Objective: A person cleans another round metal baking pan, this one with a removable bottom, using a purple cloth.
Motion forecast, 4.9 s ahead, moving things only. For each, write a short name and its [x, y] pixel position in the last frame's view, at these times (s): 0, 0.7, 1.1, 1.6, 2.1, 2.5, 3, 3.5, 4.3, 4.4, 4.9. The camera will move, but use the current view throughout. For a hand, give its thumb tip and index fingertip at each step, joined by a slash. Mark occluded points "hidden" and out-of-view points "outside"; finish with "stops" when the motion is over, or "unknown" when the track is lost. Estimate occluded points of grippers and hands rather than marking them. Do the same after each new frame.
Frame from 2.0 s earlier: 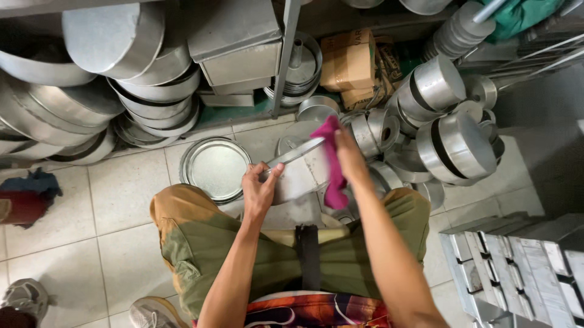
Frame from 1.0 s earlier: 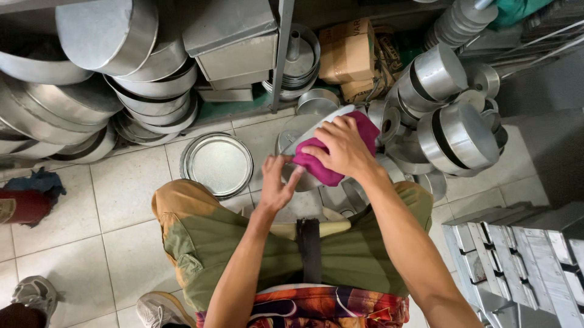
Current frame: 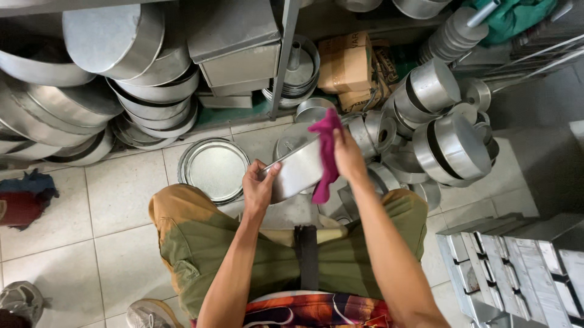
round metal baking pan: [299, 169] [303, 169] [294, 168] [316, 172] [307, 162] [300, 167] [307, 171] [306, 163] [301, 163] [291, 168] [310, 164]
purple cloth: [327, 153] [333, 154] [295, 153] [360, 158] [321, 162] [335, 150] [338, 160] [303, 154] [298, 152] [300, 152] [363, 168]
left hand: [281, 168]/[271, 178] [280, 171]/[272, 181] [275, 173]/[269, 181] [281, 177]/[281, 174] [286, 178]/[287, 181] [268, 170]/[263, 183] [274, 171]/[276, 166] [280, 171]/[280, 178] [270, 170]/[271, 179] [268, 167]/[267, 180] [250, 163]/[259, 166]
right hand: [325, 134]/[332, 131] [327, 138]/[333, 131] [294, 150]/[300, 130] [349, 132]/[348, 144] [295, 164]/[306, 141] [336, 127]/[327, 119] [332, 144]/[337, 147] [289, 173]/[299, 147] [286, 163]/[298, 135] [301, 147]/[308, 122] [360, 130]/[349, 126]

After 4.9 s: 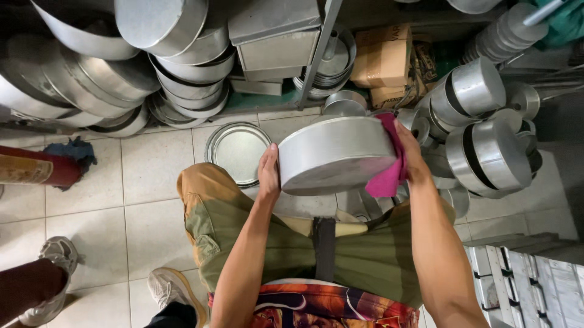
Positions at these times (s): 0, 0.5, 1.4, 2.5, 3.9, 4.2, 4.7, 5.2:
round metal baking pan: [336, 155] [322, 159] [327, 152] [332, 145] [337, 140] [347, 145] [323, 157] [320, 156]
purple cloth: [391, 164] [342, 144] [325, 146] [326, 143] [379, 170] [403, 162] [352, 148] [344, 137]
left hand: [275, 148]/[284, 152] [304, 155]/[297, 164] [304, 159]/[295, 166] [309, 161]/[308, 167] [274, 144]/[291, 143] [278, 150]/[285, 138] [294, 151]/[291, 166] [295, 155]/[291, 170]
right hand: [392, 124]/[380, 119] [349, 132]/[355, 121] [310, 158]/[314, 133] [313, 159]/[322, 134] [388, 136]/[370, 137] [391, 139]/[383, 138] [353, 132]/[361, 119] [350, 116]/[352, 114]

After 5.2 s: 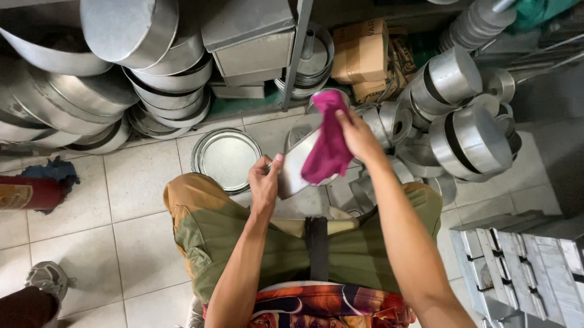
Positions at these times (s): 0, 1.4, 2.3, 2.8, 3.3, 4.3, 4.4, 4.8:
round metal baking pan: [306, 159] [329, 141] [314, 148] [316, 157] [300, 142] [320, 142] [320, 149] [295, 136]
purple cloth: [328, 138] [381, 160] [293, 157] [308, 142] [333, 148] [289, 151] [285, 159] [332, 143]
left hand: [281, 160]/[278, 176] [259, 155]/[278, 149] [262, 165]/[286, 173] [278, 166]/[284, 175] [248, 156]/[262, 159] [262, 157]/[280, 152] [267, 153]/[278, 147] [239, 163]/[256, 151]
right hand: [331, 118]/[333, 115] [384, 135]/[370, 135] [282, 176]/[282, 151] [301, 142]/[311, 126] [347, 142]/[343, 125] [285, 166]/[282, 136] [269, 174]/[264, 142] [336, 143]/[345, 120]

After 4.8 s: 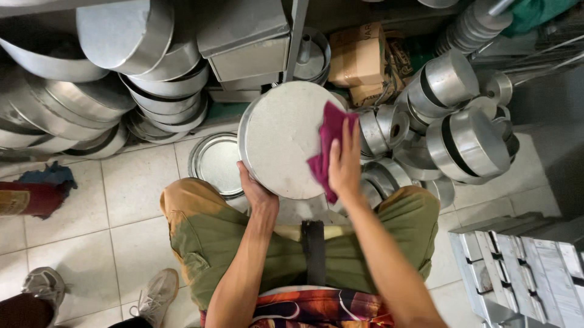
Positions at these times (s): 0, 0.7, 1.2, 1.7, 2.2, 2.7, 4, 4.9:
round metal baking pan: [294, 140] [311, 140] [327, 142] [316, 140] [330, 150] [324, 155] [308, 142] [308, 142]
purple cloth: [330, 148] [374, 180] [315, 188] [353, 136] [339, 121] [293, 176] [297, 193] [300, 205]
left hand: [238, 168]/[254, 156] [255, 164]/[270, 158] [296, 162]/[272, 149] [279, 174]/[265, 146] [287, 180]/[275, 143] [282, 181]/[273, 141] [285, 188]/[265, 150] [286, 180]/[266, 148]
right hand: [334, 148]/[343, 124] [371, 147]/[360, 146] [314, 198]/[311, 186] [384, 121]/[383, 113] [327, 143]/[335, 123] [292, 194]/[288, 194] [282, 189]/[272, 189] [286, 187]/[278, 191]

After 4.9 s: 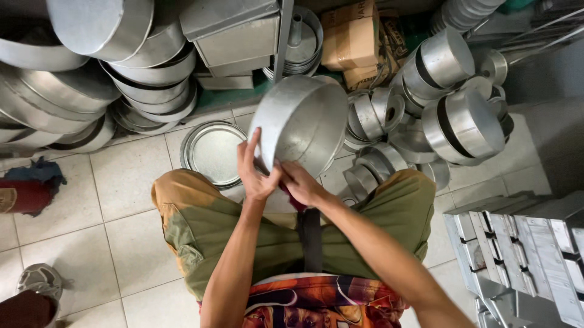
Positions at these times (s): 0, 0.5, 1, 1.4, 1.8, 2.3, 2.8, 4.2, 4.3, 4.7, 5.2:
round metal baking pan: [298, 128] [290, 125] [292, 118] [299, 119] [296, 128] [304, 106] [293, 118] [307, 109] [313, 104] [299, 112] [292, 120]
purple cloth: [292, 193] [283, 169] [304, 161] [284, 166] [323, 149] [301, 147] [316, 145] [307, 152] [304, 146] [278, 159] [302, 140]
left hand: [277, 168]/[255, 136] [270, 167]/[246, 132] [267, 150]/[227, 129] [280, 157]/[254, 145] [260, 144]/[248, 144] [309, 159]/[282, 152] [270, 157]/[254, 150] [282, 150]/[245, 137] [293, 156]/[257, 145] [255, 152]/[257, 151] [254, 154]/[244, 146]
right hand: [277, 175]/[269, 179] [279, 195]/[281, 187] [315, 175]/[313, 168] [278, 189]/[286, 187] [332, 158]/[330, 153] [298, 174]/[294, 177] [329, 170]/[322, 150] [317, 176]/[308, 167] [312, 176]/[303, 162] [282, 185]/[287, 177] [299, 166]/[299, 167]

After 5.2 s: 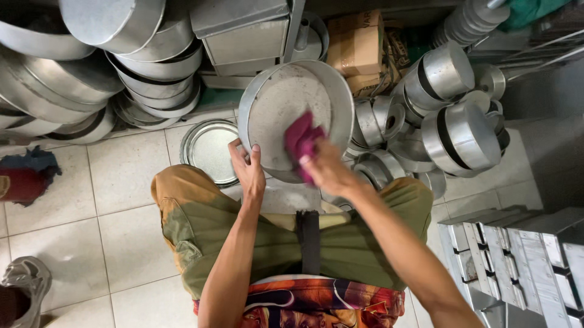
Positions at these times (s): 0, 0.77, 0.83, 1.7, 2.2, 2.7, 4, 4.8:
round metal baking pan: [296, 121] [292, 141] [290, 134] [308, 126] [291, 136] [302, 138] [288, 134] [235, 130]
purple cloth: [304, 141] [323, 127] [315, 138] [345, 168] [362, 152] [274, 142] [329, 155] [319, 171]
left hand: [256, 153]/[246, 145] [275, 157]/[246, 140] [272, 153]/[241, 138] [293, 168]/[281, 142] [234, 151]/[246, 156] [255, 155]/[267, 168] [231, 147]/[244, 158] [281, 162]/[269, 167]
right hand: [300, 167]/[300, 168] [324, 158]/[321, 147] [311, 168]/[315, 159] [370, 140]/[346, 140] [384, 139]/[371, 145] [280, 159]/[273, 135] [336, 139]/[329, 146] [331, 161]/[333, 155]

